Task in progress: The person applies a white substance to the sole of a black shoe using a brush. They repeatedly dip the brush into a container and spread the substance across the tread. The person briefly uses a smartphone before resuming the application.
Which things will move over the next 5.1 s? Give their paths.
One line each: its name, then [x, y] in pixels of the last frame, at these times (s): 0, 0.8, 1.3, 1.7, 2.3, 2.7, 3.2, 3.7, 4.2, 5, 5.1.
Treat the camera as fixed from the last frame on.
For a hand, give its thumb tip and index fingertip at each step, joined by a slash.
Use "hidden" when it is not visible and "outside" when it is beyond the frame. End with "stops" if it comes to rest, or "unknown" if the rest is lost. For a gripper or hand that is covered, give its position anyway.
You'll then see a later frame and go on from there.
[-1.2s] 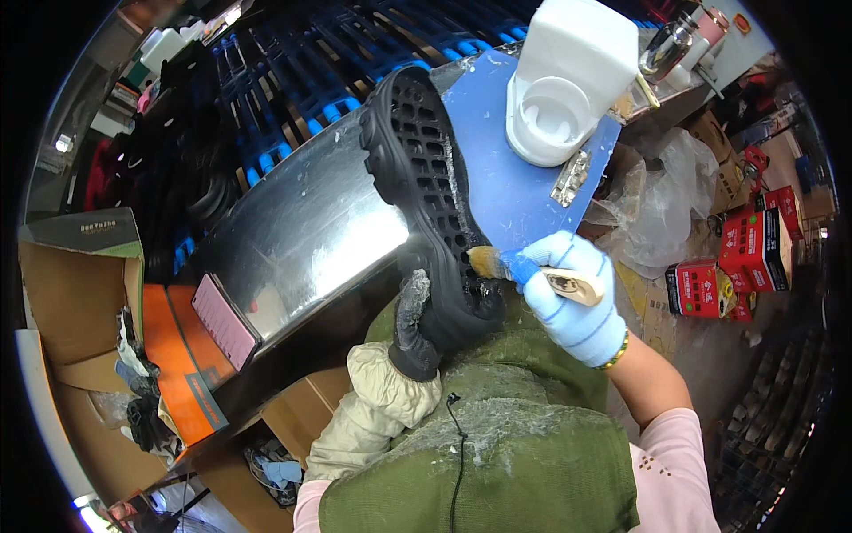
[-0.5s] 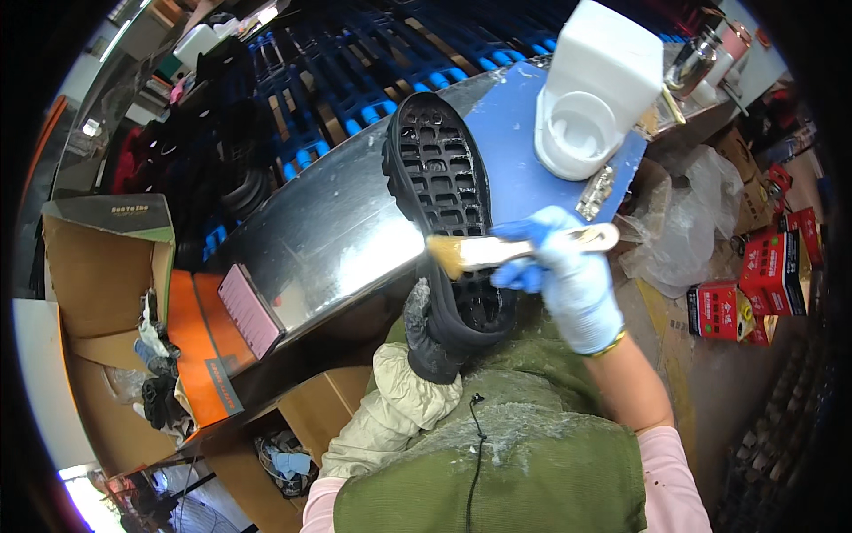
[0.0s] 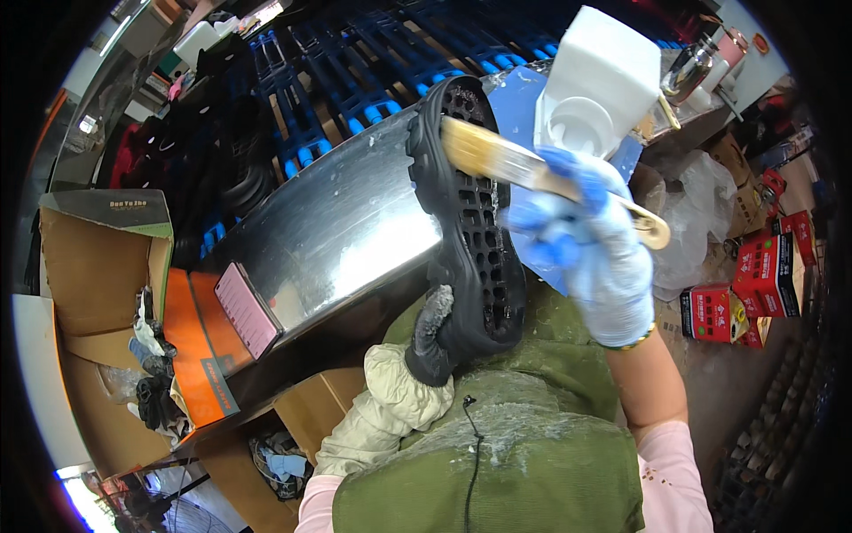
black rubber shoe sole: [469, 220] [461, 248] [456, 256] [431, 255] [438, 263] [426, 257] [414, 253] outside hidden hidden hidden
wooden-handled glue brush: [549, 179] outside [406, 228] [669, 190] [568, 115] [647, 168] [645, 176] [670, 204] [620, 145] [592, 108] [592, 108]
left hand: [477, 281]/[500, 277] [418, 310]/[481, 295] [394, 297]/[463, 282] [413, 303]/[448, 286] [391, 308]/[454, 299] [384, 300]/[444, 286] [355, 308]/[419, 280] unknown
right hand: [588, 187]/[529, 177] [517, 1]/outside [429, 275]/[400, 264] [586, 224]/[634, 198] [538, 158]/[534, 130] [609, 193]/[633, 176] [664, 194]/[636, 171] [680, 220]/[661, 207] [610, 138]/[602, 138] [443, 241]/[417, 196] [404, 272]/[381, 241]

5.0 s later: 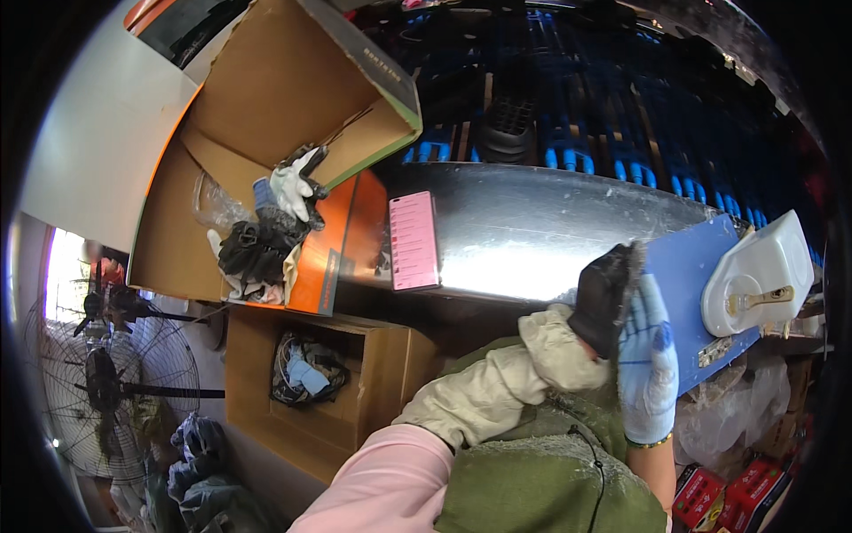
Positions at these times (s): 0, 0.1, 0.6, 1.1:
left hand: [625, 260]/[636, 252] [570, 258]/[583, 244] [477, 383]/[483, 366] [449, 424]/[448, 414]
right hand: [664, 333]/[644, 277] [630, 334]/[600, 287] [514, 333]/[534, 286] [433, 276]/[434, 218]

